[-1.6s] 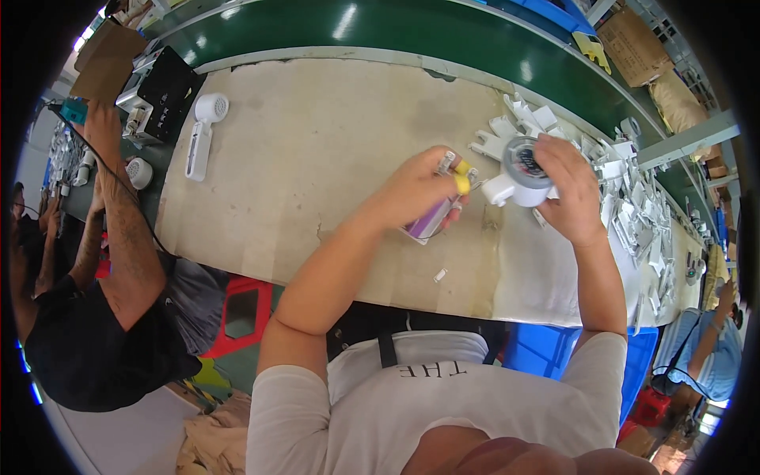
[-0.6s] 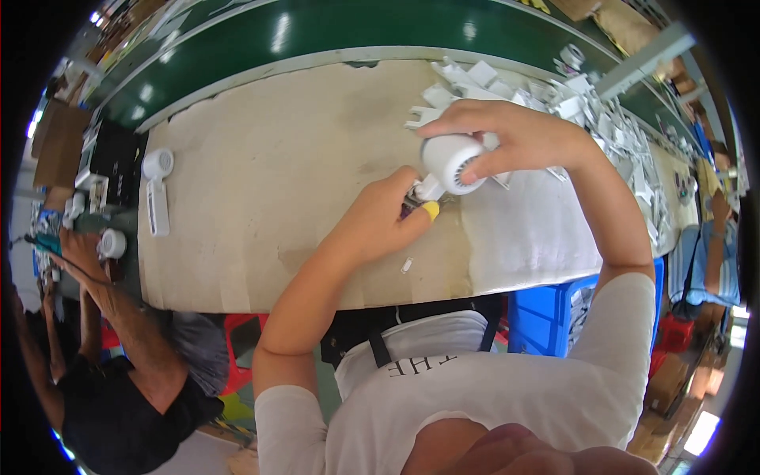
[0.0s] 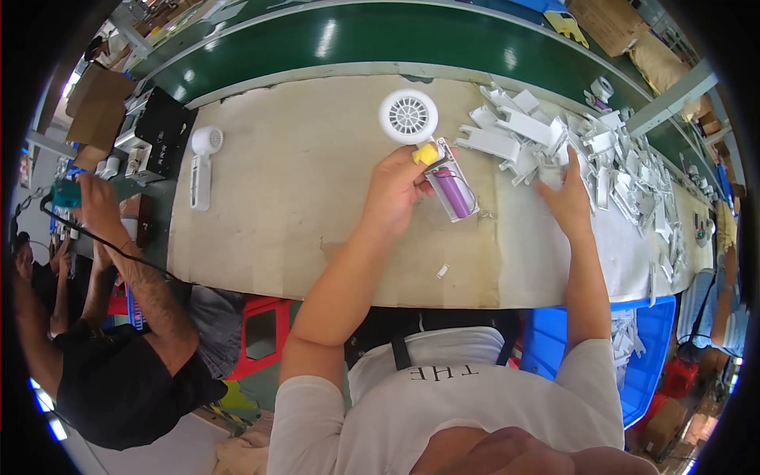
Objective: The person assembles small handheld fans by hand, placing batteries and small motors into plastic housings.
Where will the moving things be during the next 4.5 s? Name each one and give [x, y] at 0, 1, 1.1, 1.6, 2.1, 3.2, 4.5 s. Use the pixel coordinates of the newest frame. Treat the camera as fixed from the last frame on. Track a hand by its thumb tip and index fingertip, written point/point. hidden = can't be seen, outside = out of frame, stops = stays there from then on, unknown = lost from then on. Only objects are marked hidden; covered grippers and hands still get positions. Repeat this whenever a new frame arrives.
white handheld fan with purple battery: [429, 154] [420, 141] [422, 142] [404, 145] [339, 148] [325, 142] [228, 163]
white handheld fan with purple battery: [598, 94] [598, 94] [598, 94] [598, 94] [598, 94] [598, 94] [567, 61]
white plastic handle cover: [551, 173] [491, 132] [492, 124] [436, 148] [407, 162] [376, 153] hidden
left hand: [427, 151]/[441, 141] [413, 142]/[433, 130] [415, 144]/[435, 130] [413, 151]/[419, 137] [366, 154]/[369, 117] [343, 131]/[345, 112] [432, 129]/[450, 136]
right hand: [543, 180]/[572, 148] [472, 149]/[486, 113] [473, 140]/[487, 107] [441, 171]/[435, 115] [433, 178]/[437, 165] [397, 176]/[410, 171] [523, 82]/[532, 73]

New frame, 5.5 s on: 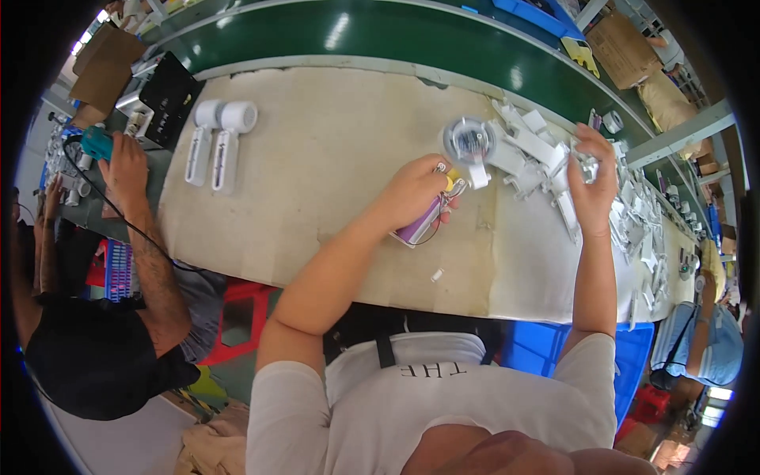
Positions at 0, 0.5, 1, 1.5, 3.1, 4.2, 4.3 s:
white handheld fan with purple battery: [454, 184] [463, 215] [482, 205] [491, 228] [436, 149] [355, 158] [352, 157]
white plastic handle cover: hidden hidden hidden hidden [513, 218] [444, 192] [447, 191]
left hand: [443, 179]/[453, 179] [453, 175]/[471, 187] [463, 211]/[465, 204] [473, 248]/[466, 229] [437, 158]/[445, 142] [399, 164]/[414, 134] [399, 157]/[416, 126]
right hand: [558, 168]/[568, 141] [494, 249]/[490, 178] [524, 198]/[527, 177] [517, 240]/[501, 187] [514, 236]/[522, 196] [470, 191]/[466, 181] [468, 194]/[469, 182]

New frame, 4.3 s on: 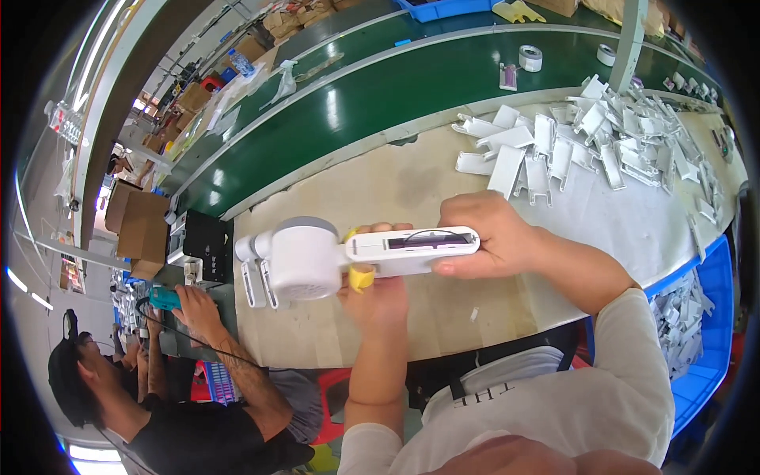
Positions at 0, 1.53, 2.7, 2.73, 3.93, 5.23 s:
white handheld fan with purple battery: [351, 252] [280, 254] stops
white handheld fan with purple battery: [520, 67] [463, 197] [428, 216] [428, 222] [416, 149] [358, 136]
white plastic handle cover: hidden hidden hidden hidden [492, 136] [403, 148]
left hand: [352, 260]/[356, 227] [392, 179]/[418, 169] [430, 238]/[426, 230] [431, 243]/[426, 233] [411, 154]/[416, 140] [371, 127]/[365, 107]
right hand: [432, 251]/[440, 233] [427, 233]/[429, 168] [475, 222]/[458, 186] [473, 227]/[456, 188] [497, 165]/[485, 113] [442, 179]/[457, 158]

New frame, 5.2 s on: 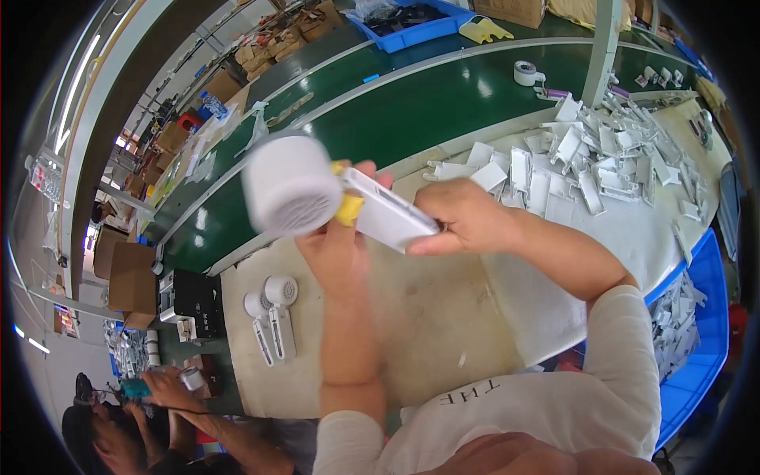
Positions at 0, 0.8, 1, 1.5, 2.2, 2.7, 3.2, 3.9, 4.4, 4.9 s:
white handheld fan with purple battery: [342, 196] [290, 303] stops
white handheld fan with purple battery: [537, 82] [514, 85] [435, 123] [423, 255] [455, 244] [473, 276] [481, 275] [476, 265] [462, 264] [466, 250]
left hand: [354, 203]/[346, 177] [368, 278]/[360, 254] [397, 209]/[413, 197] [378, 230]/[403, 222] [442, 262]/[440, 255] [470, 300]/[462, 285] [482, 297]/[467, 287] [464, 271]/[471, 280] [447, 268]/[452, 265] [455, 274]/[450, 259]
right hand: [427, 246]/[442, 220] [504, 86]/[512, 75] [455, 133]/[452, 108] [450, 259]/[432, 191] [491, 212]/[475, 201] [506, 267]/[472, 232] [514, 272]/[482, 234] [494, 239]/[472, 212] [508, 220]/[481, 217] [510, 255]/[481, 217]

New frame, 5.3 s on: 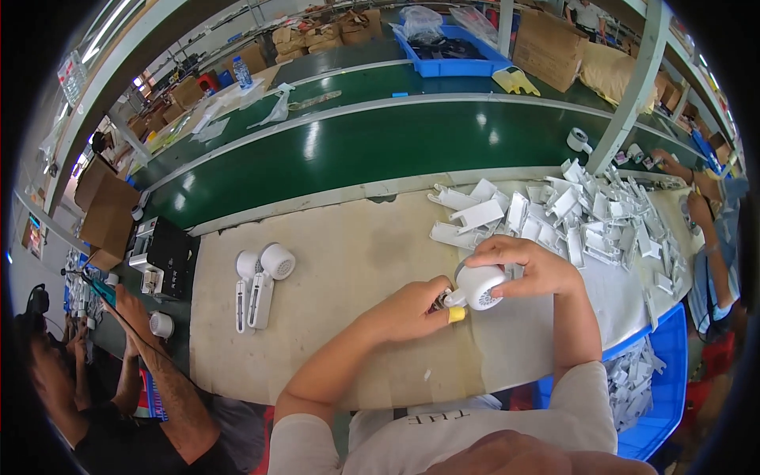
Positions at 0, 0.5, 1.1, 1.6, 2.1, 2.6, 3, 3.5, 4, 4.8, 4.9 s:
white handheld fan with purple battery: [458, 296] [415, 236] [408, 224] [378, 229] [328, 232] [366, 184] [382, 191] [375, 189] stops
white plastic handle cover: hidden hidden [482, 225] [404, 233] [381, 257] [407, 208] [404, 210] [406, 206] [410, 205] [497, 156] [487, 158]
left hand: [452, 313]/[447, 300] [411, 235]/[427, 230] [405, 226]/[417, 216] [386, 233]/[384, 215] [350, 236]/[344, 199] [373, 182]/[374, 162] [376, 184]/[391, 176] [367, 182]/[382, 171] [383, 184]/[379, 167] [358, 180]/[369, 168] [362, 180]/[374, 169]
right hand: [495, 294]/[472, 263] [530, 213]/[511, 197] [468, 237]/[468, 208] [409, 253]/[406, 202] [406, 267]/[420, 257] [419, 229]/[429, 227] [407, 243]/[427, 227] [411, 230]/[429, 221] [417, 226]/[434, 182] [487, 183]/[479, 158] [482, 187]/[473, 161]

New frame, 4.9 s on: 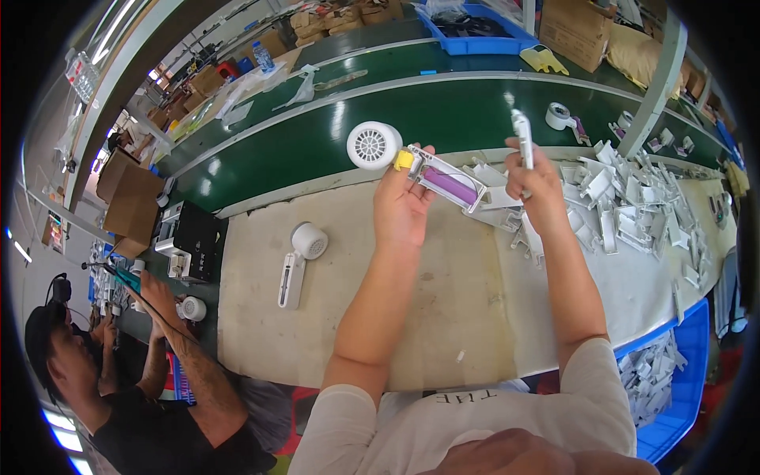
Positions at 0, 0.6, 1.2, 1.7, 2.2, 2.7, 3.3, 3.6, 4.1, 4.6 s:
white handheld fan with purple battery: [411, 164] [419, 162] [444, 165] [466, 181] [436, 168] [457, 174] [443, 166] [438, 170] [394, 170] [400, 176]
white plastic handle cover: [524, 139] [479, 187] [499, 164] [498, 157] [483, 170] [498, 155] [483, 175] [475, 181] [444, 183] [431, 210]
left hand: [396, 160]/[407, 148] [406, 156]/[419, 149] [442, 163]/[448, 153] [468, 182]/[470, 168] [431, 164]/[441, 156] [455, 175]/[461, 166] [437, 168]/[441, 153] [436, 169]/[434, 149] [410, 172]/[407, 147] [398, 184]/[400, 167]
right hand: [519, 168]/[509, 142] [482, 209]/[482, 168] [487, 193]/[500, 149] [486, 186]/[499, 152] [478, 196]/[489, 155] [489, 181]/[503, 149] [491, 196]/[492, 148] [486, 200]/[478, 151] [474, 198]/[479, 161] [453, 239]/[463, 229]

